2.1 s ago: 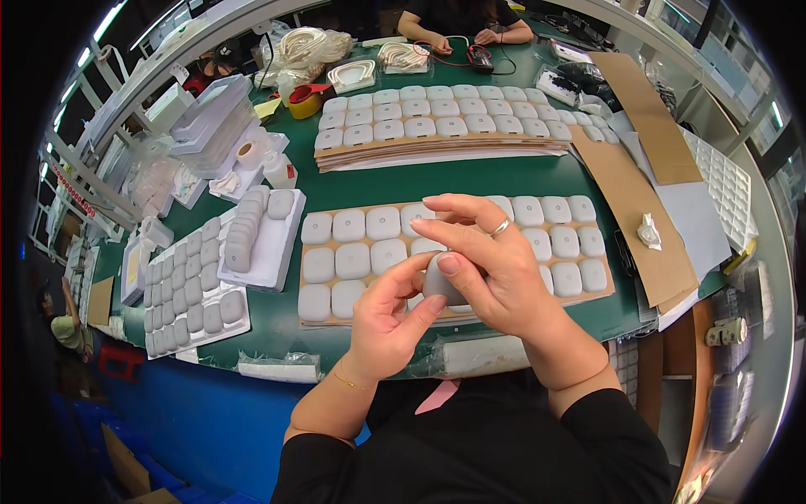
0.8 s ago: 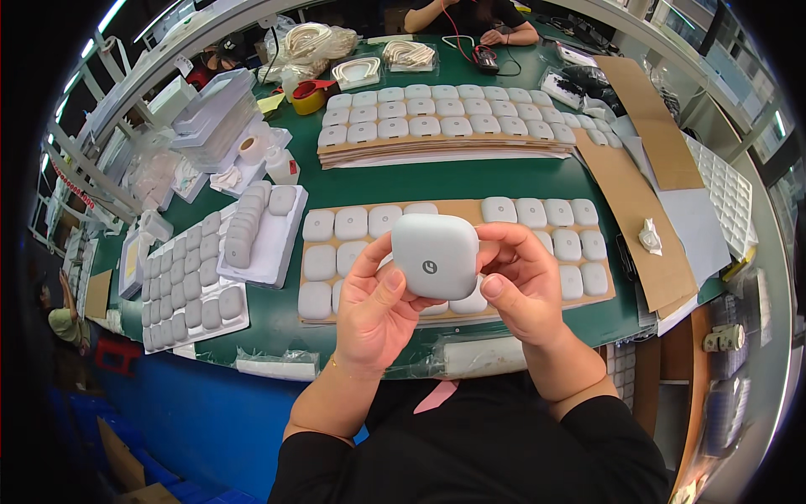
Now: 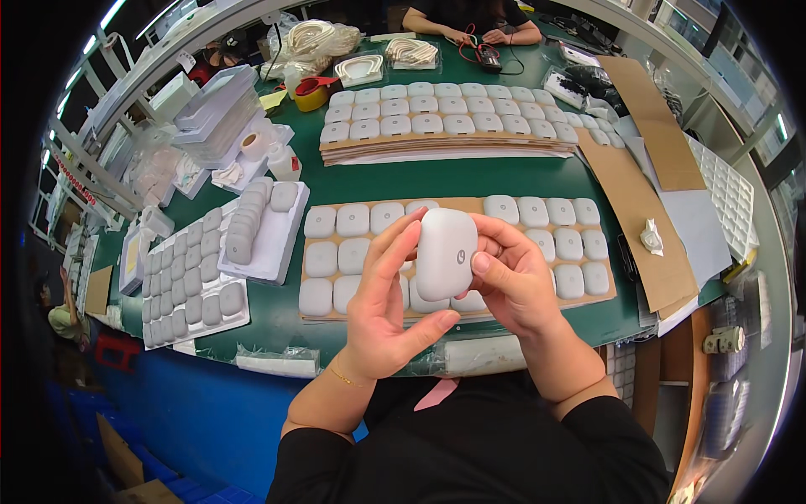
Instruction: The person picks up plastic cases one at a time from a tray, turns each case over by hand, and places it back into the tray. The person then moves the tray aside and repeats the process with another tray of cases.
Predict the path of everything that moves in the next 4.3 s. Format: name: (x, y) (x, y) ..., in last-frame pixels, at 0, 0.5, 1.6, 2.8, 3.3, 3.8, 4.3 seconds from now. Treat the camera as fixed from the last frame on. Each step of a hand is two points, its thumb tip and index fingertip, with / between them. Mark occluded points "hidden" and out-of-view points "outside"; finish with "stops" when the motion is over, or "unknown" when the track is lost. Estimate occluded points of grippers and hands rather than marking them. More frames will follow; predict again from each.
light grey plastic case: (446, 255) (441, 266) (433, 245) (459, 205) (458, 214) stops
light grey plastic case: (501, 209) (501, 209) (498, 210) (514, 209) (520, 219) (484, 228) (455, 262)
left hand: (453, 317)/(418, 227) (443, 307)/(421, 229) (365, 238)/(432, 191) (465, 221)/(463, 187) (457, 228)/(459, 206) (484, 274)/(467, 205) (460, 296)/(428, 222)
right hand: (477, 255)/(459, 217) (475, 264)/(459, 228) (499, 223)/(493, 195) (520, 208)/(514, 189) (529, 215)/(523, 198) (513, 222)/(510, 202) (479, 290)/(501, 221)

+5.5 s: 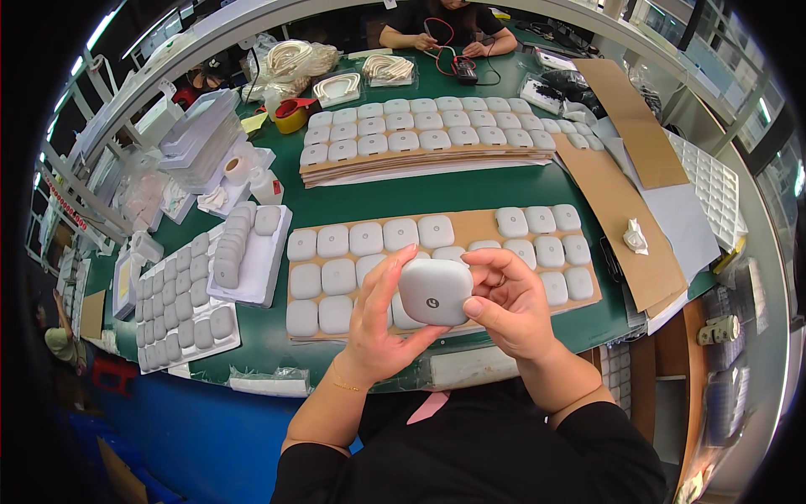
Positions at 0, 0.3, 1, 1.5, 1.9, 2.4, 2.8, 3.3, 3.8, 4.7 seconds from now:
light grey plastic case: (436, 291) (434, 291) (436, 294) (432, 290) (434, 293) (431, 284) (425, 290) (413, 282) (422, 264) (427, 257)
left hand: (442, 321)/(401, 258) (443, 325)/(392, 261) (456, 332)/(388, 245) (453, 339)/(365, 237) (449, 336)/(378, 240) (451, 338)/(452, 321) (445, 342)/(409, 248) (383, 241)/(405, 230) (427, 269)/(427, 238) (417, 311)/(373, 197)
right hand: (467, 305)/(465, 255) (473, 292)/(461, 253) (465, 275)/(441, 256) (463, 272)/(437, 249) (464, 277)/(440, 248) (465, 271)/(445, 238) (463, 278)/(425, 249) (436, 296)/(423, 246) (450, 276)/(439, 225) (478, 247)/(443, 217)

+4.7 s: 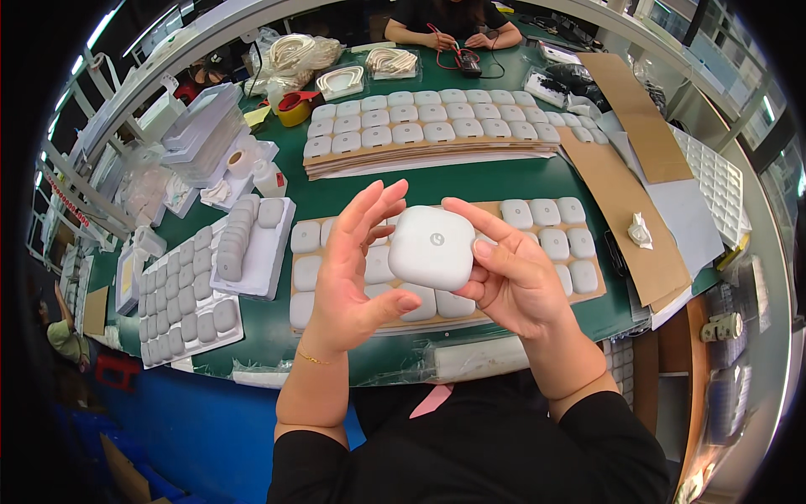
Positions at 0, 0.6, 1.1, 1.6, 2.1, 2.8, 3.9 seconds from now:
light grey plastic case: (432, 247) (439, 265) (437, 268) (436, 265) (417, 242) (477, 198) (477, 216)
left hand: (422, 300)/(379, 186) (450, 319)/(405, 207) (447, 327)/(398, 209) (449, 312)/(410, 211) (347, 226)/(441, 210) (454, 200)/(474, 181) (471, 231)/(469, 206)
right hand: (484, 237)/(449, 207) (475, 284)/(456, 218) (489, 245)/(448, 227) (479, 236)/(446, 228) (520, 196)/(516, 177) (519, 228)/(512, 197) (531, 214)/(522, 199)

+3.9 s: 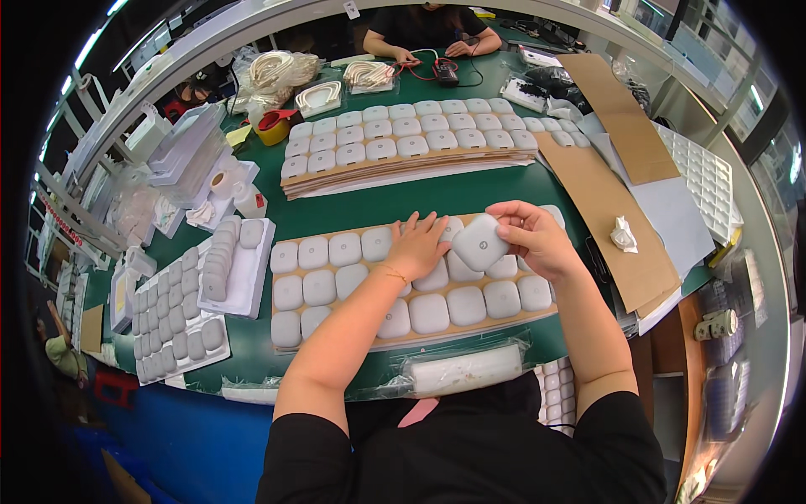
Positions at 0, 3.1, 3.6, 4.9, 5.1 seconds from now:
light grey plastic case: (480, 243) (351, 313) (346, 304) (384, 279) (391, 278)
left hand: (446, 245)/(443, 220) (387, 363)/(361, 252) (432, 333)/(330, 243) (341, 263)/(393, 242) (348, 264)/(397, 242)
right hand: (499, 228)/(490, 212) (440, 279)/(410, 293) (425, 285)/(412, 297) outside outside

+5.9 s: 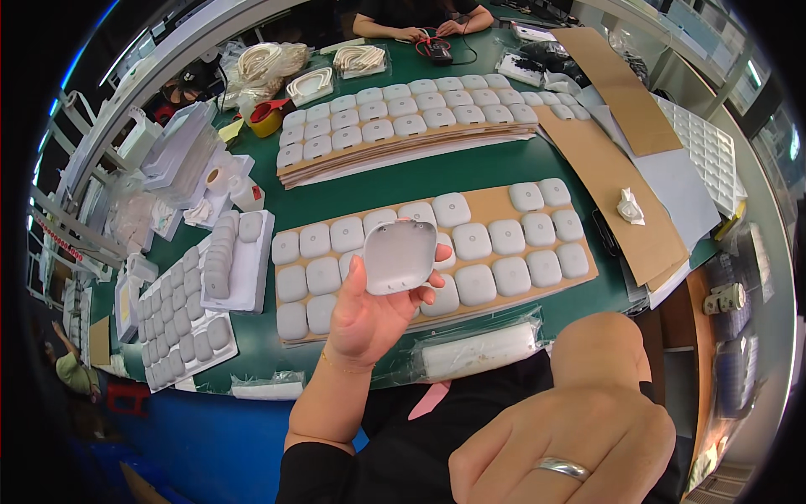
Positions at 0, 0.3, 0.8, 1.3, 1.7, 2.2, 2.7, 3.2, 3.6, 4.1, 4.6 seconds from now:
light grey plastic case: (399, 256) (402, 262) (407, 245) (480, 221) (490, 201) (487, 208) (487, 200) stops
light grey plastic case: (525, 195) (525, 195) (525, 195) (525, 198) (524, 200) (531, 197) (516, 194) (473, 250) (448, 257) stops
left hand: (342, 253)/(407, 223) (342, 261)/(419, 234) (374, 250)/(413, 218) (484, 265)/(439, 161) (495, 240)/(479, 159) (488, 228)/(485, 194) (502, 235)/(486, 173) (488, 304)/(459, 211) (402, 269)/(427, 218) (392, 246)/(420, 239) (399, 256)/(422, 244)
right hand: outside outside (599, 465)/(594, 481) (530, 201)/(521, 175) (527, 216)/(519, 184) (533, 199)/(527, 184) (543, 183)/(537, 170) (503, 222)/(476, 205) (496, 230)/(477, 212) (496, 232)/(466, 211) (460, 296)/(456, 203)

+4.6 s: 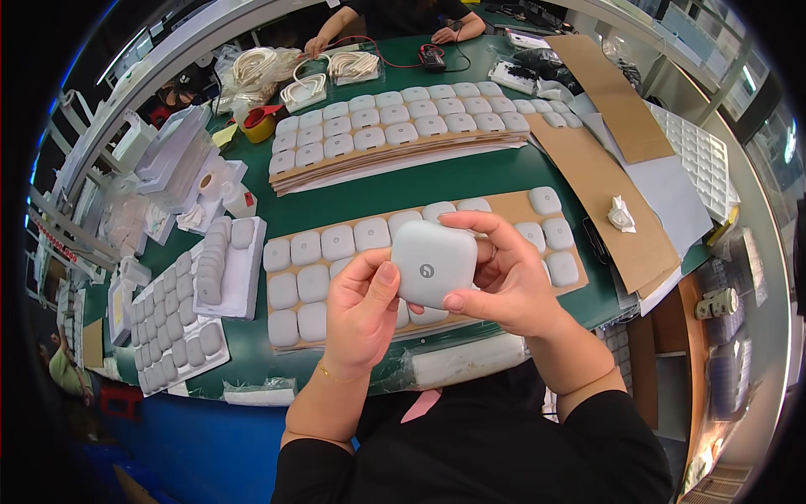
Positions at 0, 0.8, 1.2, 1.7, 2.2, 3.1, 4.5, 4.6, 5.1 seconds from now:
light grey plastic case: (433, 265) (453, 274) (445, 274) (439, 272) (442, 269) (439, 276) (435, 220) (441, 217) (500, 192)
left hand: (385, 267)/(409, 254) (440, 295)/(433, 280) (393, 281)/(416, 263) (387, 294)/(404, 271) (408, 327)/(412, 264) (385, 247)/(397, 253) (366, 195)/(451, 176) (371, 193)/(460, 174) (512, 204)/(498, 176)
right hand: (445, 307)/(443, 214) (442, 205)/(441, 164) (463, 202)/(448, 195) (481, 276)/(469, 245) (480, 259)/(457, 225) (475, 277)/(458, 239) (539, 217)/(530, 188) (542, 216)/(532, 188) (550, 200)/(539, 180)

